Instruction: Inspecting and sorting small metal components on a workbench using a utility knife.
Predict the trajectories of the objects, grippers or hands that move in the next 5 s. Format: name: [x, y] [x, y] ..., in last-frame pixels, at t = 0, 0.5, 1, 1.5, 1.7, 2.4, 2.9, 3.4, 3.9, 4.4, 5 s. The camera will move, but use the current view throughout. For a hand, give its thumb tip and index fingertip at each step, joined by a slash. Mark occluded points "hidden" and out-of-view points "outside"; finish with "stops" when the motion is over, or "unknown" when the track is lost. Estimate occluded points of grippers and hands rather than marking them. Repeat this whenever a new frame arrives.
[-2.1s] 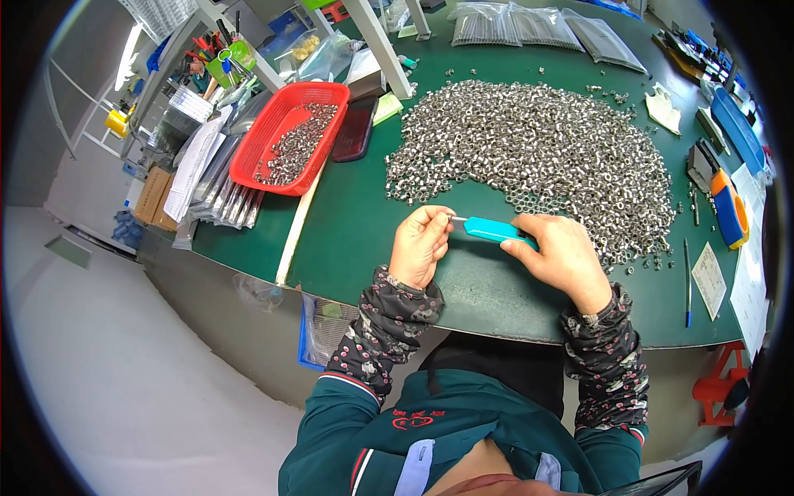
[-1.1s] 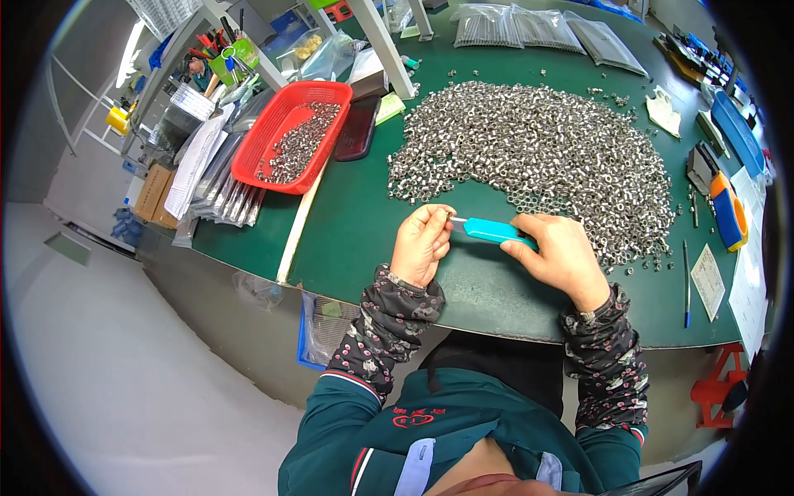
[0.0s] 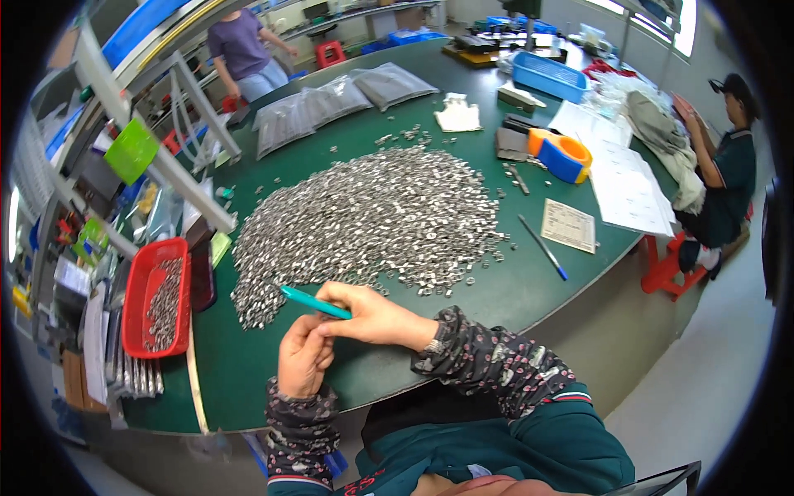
teal utility knife: [318, 304] [433, 245] [613, 161] [546, 121] [546, 121] [466, 113] [459, 119] [340, 270] [344, 304] [341, 316] [340, 318]
small metal ring: hidden [299, 329] hidden hidden hidden hidden hidden [274, 319] stops
white sheet of paper: [588, 125] [588, 125] [588, 125] [588, 125] [587, 122] [462, 76] [441, 87] hidden hidden hidden hidden
left hand: [316, 330]/[322, 328] [292, 331]/[292, 327] [284, 336]/[286, 337] [286, 344]/[285, 344] [289, 344]/[287, 343] [297, 342]/[296, 340] [297, 328]/[300, 320] [267, 322]/[273, 313] [263, 323]/[271, 319] [266, 324]/[273, 318] [272, 324]/[274, 317]
right hand: [318, 331]/[319, 313] [411, 276]/[419, 280] [599, 176]/[598, 176] [554, 141]/[560, 141] [553, 137]/[556, 140] [493, 115]/[473, 95] [480, 129]/[460, 116] [345, 299]/[337, 287] [357, 317]/[351, 302] [358, 322]/[352, 310] [356, 326]/[352, 307]

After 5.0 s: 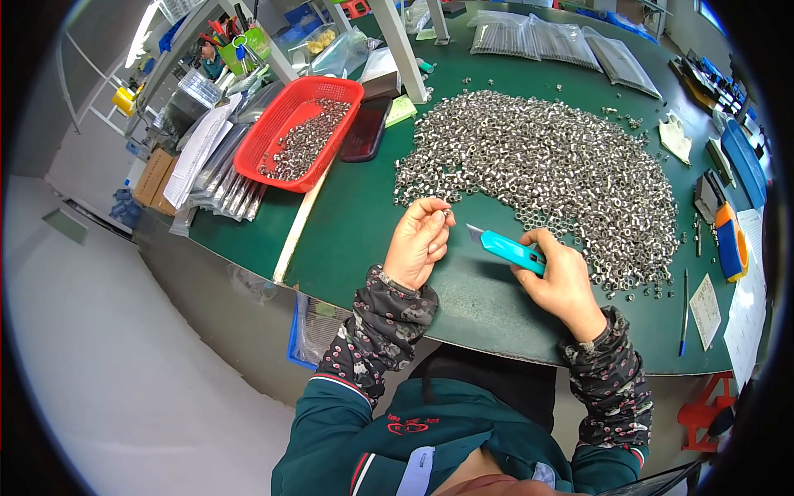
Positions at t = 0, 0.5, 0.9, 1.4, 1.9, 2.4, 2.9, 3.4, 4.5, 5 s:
left hand: [439, 214]/[445, 208] [451, 221]/[453, 213] [453, 223]/[457, 217] [453, 224]/[458, 218] [454, 225]/[458, 219] [449, 219]/[454, 212] [442, 216]/[451, 213] [441, 215]/[449, 213] [447, 221]/[456, 218] [450, 222]/[455, 216]

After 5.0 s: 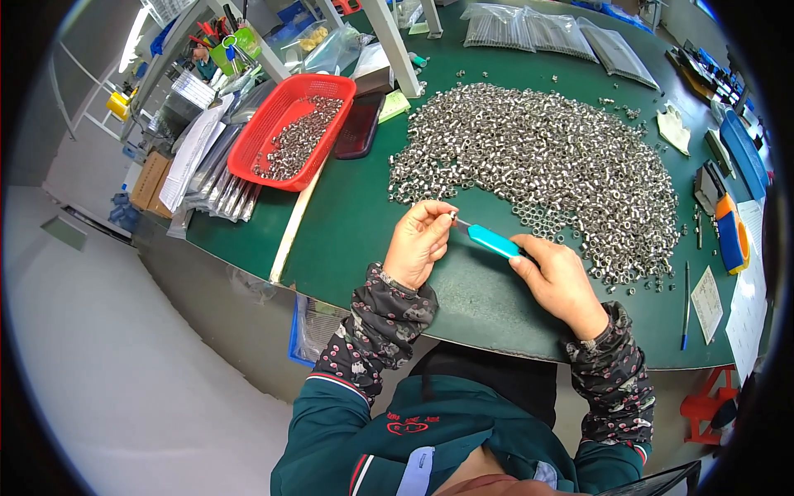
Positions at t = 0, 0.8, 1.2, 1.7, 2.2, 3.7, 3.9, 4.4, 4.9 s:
teal utility knife: [496, 242] [502, 235] [494, 244] [496, 242] [493, 242] [540, 213] stops
small metal ring: [453, 216] [448, 214] [450, 219] [450, 220] [449, 219] [483, 220] stops
left hand: [446, 218]/[450, 211] [441, 216]/[450, 213] [443, 216]/[452, 216] [444, 217]/[453, 218] [442, 216]/[452, 218] [475, 220]/[484, 214] [477, 222]/[484, 215] stops
right hand: [517, 262]/[516, 246] [521, 256]/[528, 234] [513, 263]/[516, 243] [515, 263]/[519, 242] [514, 265]/[517, 243] [525, 241]/[524, 239] [523, 242]/[523, 240] [528, 240]/[528, 236] [525, 242]/[530, 233]

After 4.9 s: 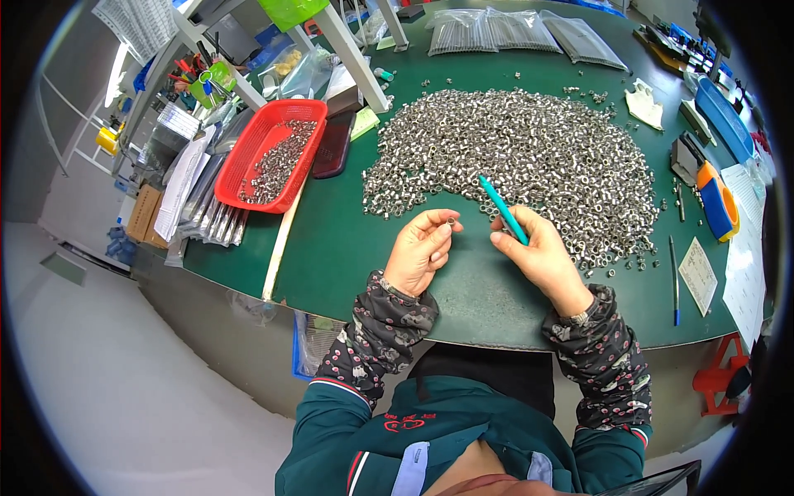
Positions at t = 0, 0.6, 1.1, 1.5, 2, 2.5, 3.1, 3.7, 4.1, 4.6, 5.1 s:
teal utility knife: [504, 211] [496, 234] [509, 210] [496, 236] [506, 219] [525, 177] [558, 161] [552, 166] [495, 219] [485, 234] [484, 237]
small metal ring: [450, 222] [448, 222] [445, 221] [449, 224] [449, 224] [470, 220] [507, 256] hidden hidden hidden hidden
left hand: [447, 228]/[454, 216] [440, 224]/[443, 217] [436, 223]/[441, 218] [441, 223]/[445, 219] [441, 225]/[445, 222] [463, 218]/[472, 216] [507, 243]/[515, 243] [511, 242]/[508, 237] [436, 214]/[441, 208] [427, 211]/[436, 209] [428, 213]/[438, 216]
right hand: [494, 238]/[499, 229] [514, 250]/[523, 235] [522, 228]/[533, 218] [514, 250]/[523, 235] [521, 235]/[535, 222] [536, 198]/[543, 191] [543, 186]/[542, 186] [541, 189]/[538, 188] [506, 241]/[516, 222] [500, 253]/[505, 233] [500, 254]/[504, 238]

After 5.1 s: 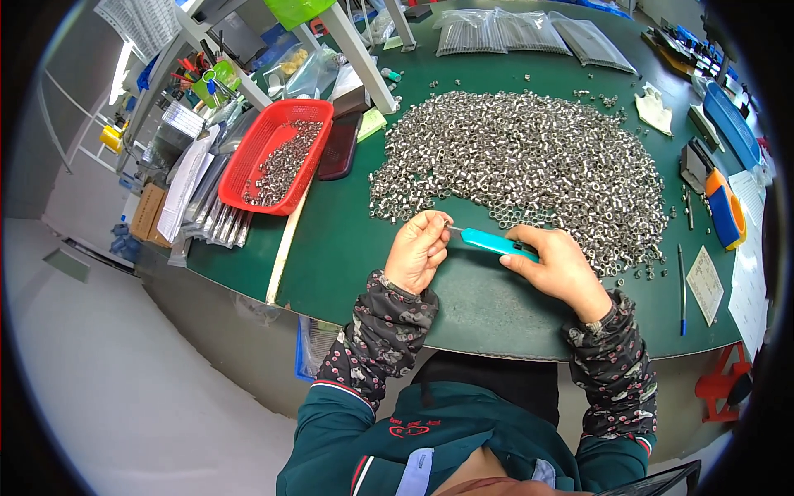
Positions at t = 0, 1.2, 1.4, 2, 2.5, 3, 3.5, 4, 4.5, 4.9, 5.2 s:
teal utility knife: [493, 243] [490, 242] [490, 243] [491, 245] [496, 243] [497, 235] [492, 242] [492, 241] [493, 238] [506, 219] [503, 267]
small metal ring: [445, 224] [445, 230] [445, 232] [446, 239] [451, 246] [444, 222] [445, 223] [445, 226] [446, 229] [441, 222] [438, 218]
left hand: [436, 218]/[446, 221] [440, 218]/[444, 228] [441, 219]/[443, 229] [443, 222]/[440, 237] [452, 235]/[446, 244] [435, 220]/[442, 219] [440, 223]/[443, 215] [440, 224]/[445, 218] [439, 227]/[446, 222] [435, 220]/[445, 222] [430, 216]/[441, 217]
right hand: [508, 261]/[513, 245] [512, 260]/[522, 242] [513, 261]/[520, 241] [519, 260]/[524, 238] [534, 244]/[529, 230] [523, 253]/[525, 228] [509, 259]/[512, 246] [510, 259]/[514, 239] [515, 255]/[519, 231] [530, 242]/[536, 217] [528, 281]/[529, 260]

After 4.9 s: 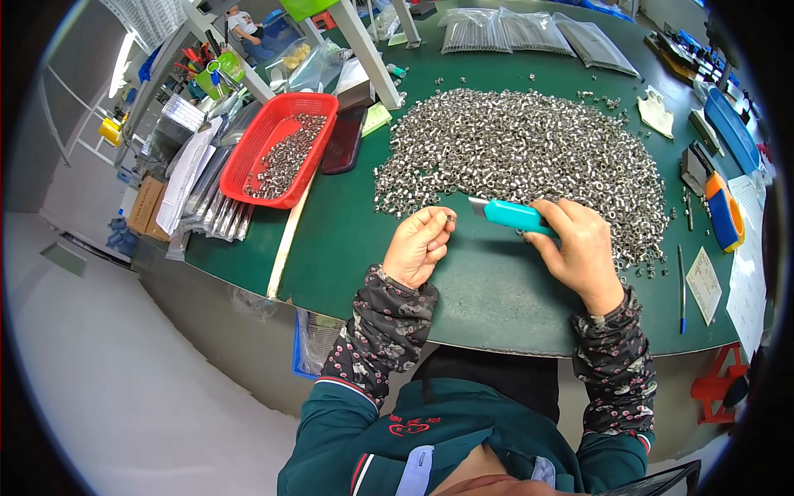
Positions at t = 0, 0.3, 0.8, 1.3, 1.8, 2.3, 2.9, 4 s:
teal utility knife: [514, 216] [510, 263] [503, 256] [506, 245] [506, 243] [506, 244] [510, 236] [563, 194]
left hand: [443, 215]/[452, 217] [437, 211]/[448, 213] [443, 214]/[452, 204] [443, 215]/[452, 211] [448, 216]/[457, 212] [456, 222]/[460, 214] [456, 222]/[464, 218] [524, 244]/[518, 235]
right hand: [537, 239]/[543, 214] [533, 277]/[536, 257] [528, 272]/[531, 247] [524, 265]/[533, 242] [522, 263]/[532, 241] [523, 264]/[532, 246] [528, 258]/[536, 237] [567, 218]/[575, 202]

